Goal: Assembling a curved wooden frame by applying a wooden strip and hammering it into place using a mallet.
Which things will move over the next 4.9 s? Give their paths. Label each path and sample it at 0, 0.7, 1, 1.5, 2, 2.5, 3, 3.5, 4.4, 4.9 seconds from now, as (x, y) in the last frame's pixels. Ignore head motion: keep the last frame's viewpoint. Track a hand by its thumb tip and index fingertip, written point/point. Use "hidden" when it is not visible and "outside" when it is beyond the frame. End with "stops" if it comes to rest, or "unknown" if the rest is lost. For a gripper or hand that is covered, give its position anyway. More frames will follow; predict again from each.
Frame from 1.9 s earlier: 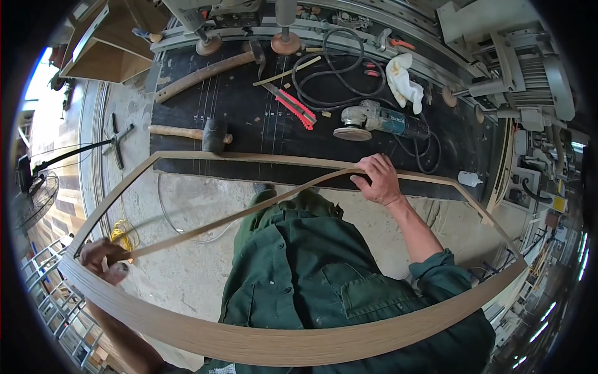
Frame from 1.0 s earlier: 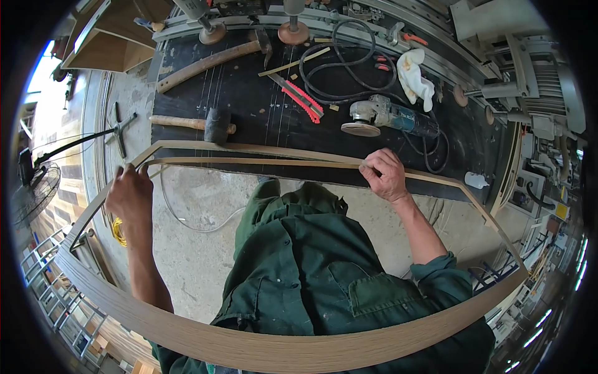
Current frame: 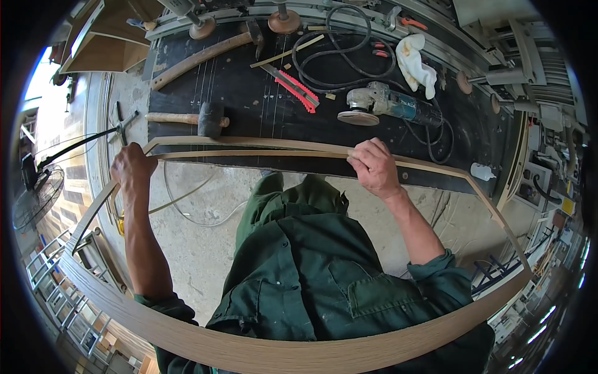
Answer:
large wooden frame: (299, 355) (295, 352) (292, 350) (289, 346) (290, 347) (286, 347) (282, 340) (271, 332) (267, 323) (263, 322)
thin wooden edging strip: (299, 153) (303, 150) (298, 150) (294, 151) (289, 149) (288, 149) (268, 145) (246, 145) (256, 144) (238, 142)
left hand: (147, 159)/(138, 157) (149, 157)/(139, 156) (148, 157)/(140, 155) (151, 154)/(140, 153) (153, 153)/(141, 150) (153, 154)/(143, 151) (156, 152)/(145, 149) (160, 152)/(149, 150) (162, 150)/(157, 144) (166, 149)/(159, 142)
right hand: (352, 159)/(353, 156) (359, 160)/(363, 156) (350, 160)/(351, 156) (343, 157)/(343, 153) (311, 158)/(313, 145) (309, 156)/(313, 146) (280, 149)/(284, 144) (256, 152)/(254, 142) (275, 148)/(273, 140) (246, 144)/(244, 140)

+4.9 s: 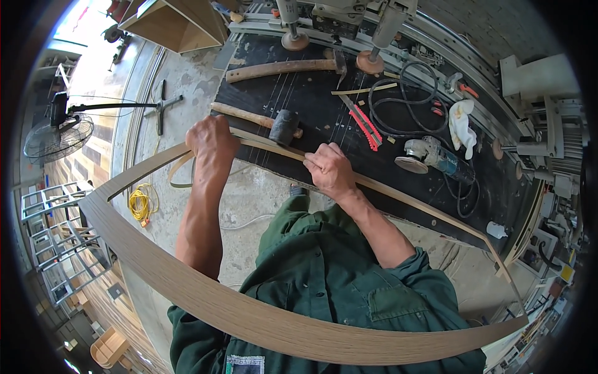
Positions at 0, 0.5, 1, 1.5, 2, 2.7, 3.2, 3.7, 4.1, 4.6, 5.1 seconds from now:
large wooden frame: (280, 331) (276, 330) (290, 347) (318, 368) outside (349, 373) (309, 356) (311, 366) outside (369, 365) (305, 282)
thin wooden edging strip: (301, 157) (343, 173) (350, 178) (367, 186) (391, 193) (373, 190) (373, 189) (368, 188) (394, 202) (393, 197) (348, 177)
left hand: (227, 141)/(221, 133) (228, 139)/(224, 134) (233, 141)/(217, 134) (230, 145)/(208, 141) (226, 144)/(200, 139) (235, 149)/(209, 139) (224, 144)/(210, 134) (223, 148)/(202, 142) (220, 149)/(194, 144) (221, 150)/(193, 138) (242, 142)/(238, 136)
right hand: (308, 162)/(307, 157) (283, 155)/(296, 155) (285, 152)/(302, 152) (380, 196)/(393, 199) (450, 224)/(456, 227) (386, 197)/(393, 200) (319, 171)/(329, 174) (297, 164)/(308, 163) (409, 208)/(416, 213) (466, 227)/(469, 223) (376, 189)/(376, 187)

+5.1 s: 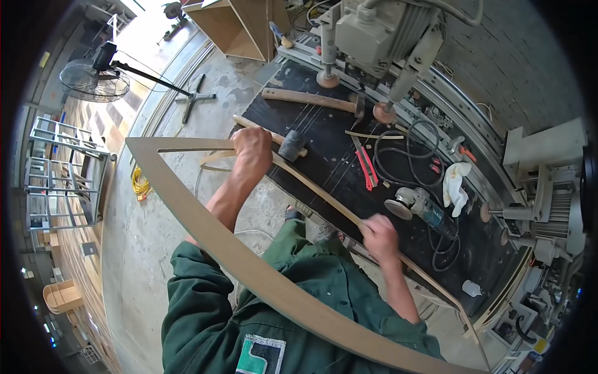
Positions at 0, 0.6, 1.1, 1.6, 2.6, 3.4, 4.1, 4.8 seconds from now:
large wooden frame: (276, 290) (264, 263) (240, 291) (234, 298) (233, 296) (238, 296) (235, 281) (245, 305)
thin wooden edging strip: (341, 208) (341, 209) (328, 197) (328, 197) (325, 197) (308, 184) (304, 180) (284, 185)
left hand: (260, 151)/(259, 145) (262, 192)/(250, 188) (237, 189)/(234, 189) (234, 176)/(229, 178) (241, 169)/(224, 175) (226, 151)/(215, 144) (233, 147)/(216, 142) (247, 176)/(234, 162)
right hand: (363, 226)/(363, 224) (298, 176)/(303, 177) (293, 173)/(296, 172) (288, 172)/(297, 176) (277, 164)/(296, 172) (317, 194)/(328, 198) (313, 190)/(323, 195) (290, 190)/(299, 195)

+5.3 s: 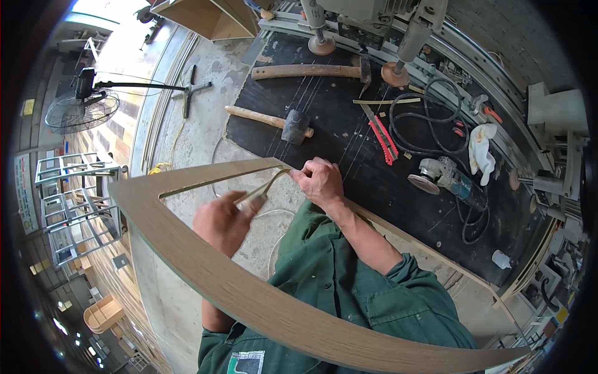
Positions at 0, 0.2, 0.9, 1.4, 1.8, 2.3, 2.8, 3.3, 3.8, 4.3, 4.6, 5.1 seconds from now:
large wooden frame: (276, 316) (276, 300) (322, 201) (404, 159) (404, 164) (439, 145) (448, 142) (442, 140) (455, 111) (434, 113) (426, 116) (406, 115)
thin wooden edging strip: (278, 175) (263, 171) (257, 221) (303, 175) (303, 171) (312, 168) (304, 171) (306, 177) (303, 181) stops
left hand: (251, 203)/(244, 199) (281, 214)/(278, 212) (305, 217)/(301, 210) (325, 185)/(316, 181) (326, 162)/(318, 156) (332, 198)/(330, 193) (325, 202)/(320, 194) (339, 216)/(333, 206) (336, 215)/(329, 209) (340, 210)/(333, 205) (338, 209)/(332, 202) (332, 215)/(326, 206)
right hand: (292, 173)/(305, 178) (292, 173)/(306, 178) (295, 177)/(298, 169) (295, 174)/(293, 164) (293, 172)/(294, 168) (303, 162)/(302, 153) (294, 168)/(282, 154) (295, 162)/(280, 152) (293, 161)/(268, 157) (290, 166)/(268, 158) (291, 164)/(270, 158) (284, 166)/(267, 159)

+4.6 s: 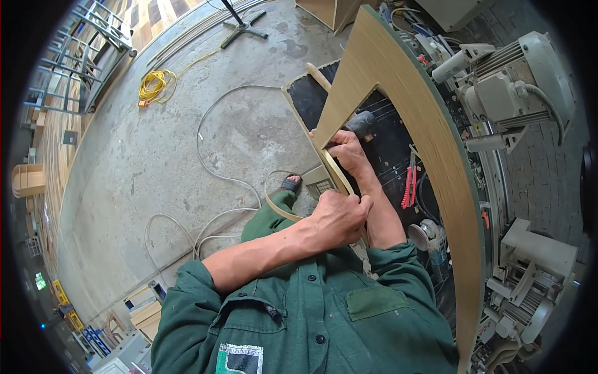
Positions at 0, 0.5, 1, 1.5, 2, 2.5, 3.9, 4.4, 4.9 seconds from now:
large wooden frame: (455, 192) (440, 181) (412, 187) (323, 215) (298, 246) (280, 269) (314, 369) (349, 344) (417, 306)
thin wooden edging strip: (338, 173) (334, 175) (330, 167) (315, 163) (312, 155) (303, 157) (381, 236) (402, 285) (405, 299)
left hand: (357, 218)/(357, 209) (348, 220)/(351, 210) (347, 209)/(345, 202) (315, 201)/(305, 178) (322, 147)/(293, 119) (300, 141)/(281, 117) (318, 114)/(303, 90) (300, 80)/(284, 67) (331, 95)/(302, 63)
right hand: (326, 154)/(312, 137) (317, 152)/(308, 136) (314, 153)/(305, 141) (315, 156)/(303, 137) (315, 155)/(306, 136) (315, 148)/(309, 139) (385, 245)/(386, 251) (412, 322)/(423, 332) (412, 321)/(419, 333)

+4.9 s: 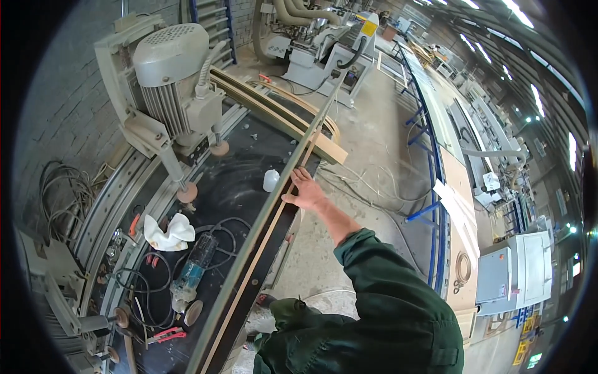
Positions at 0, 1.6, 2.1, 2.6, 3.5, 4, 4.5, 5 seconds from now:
large wooden frame: (257, 234) (198, 246) hidden hidden hidden hidden hidden outside
thin wooden edging strip: (257, 257) (246, 329) (227, 335) (221, 358) (225, 333) (227, 343) (231, 351) (219, 348)
left hand: outside outside outside outside (203, 368)/(199, 360) outside/(201, 368) outside outside
right hand: (283, 198)/(293, 171) (266, 281)/(234, 243) unknown

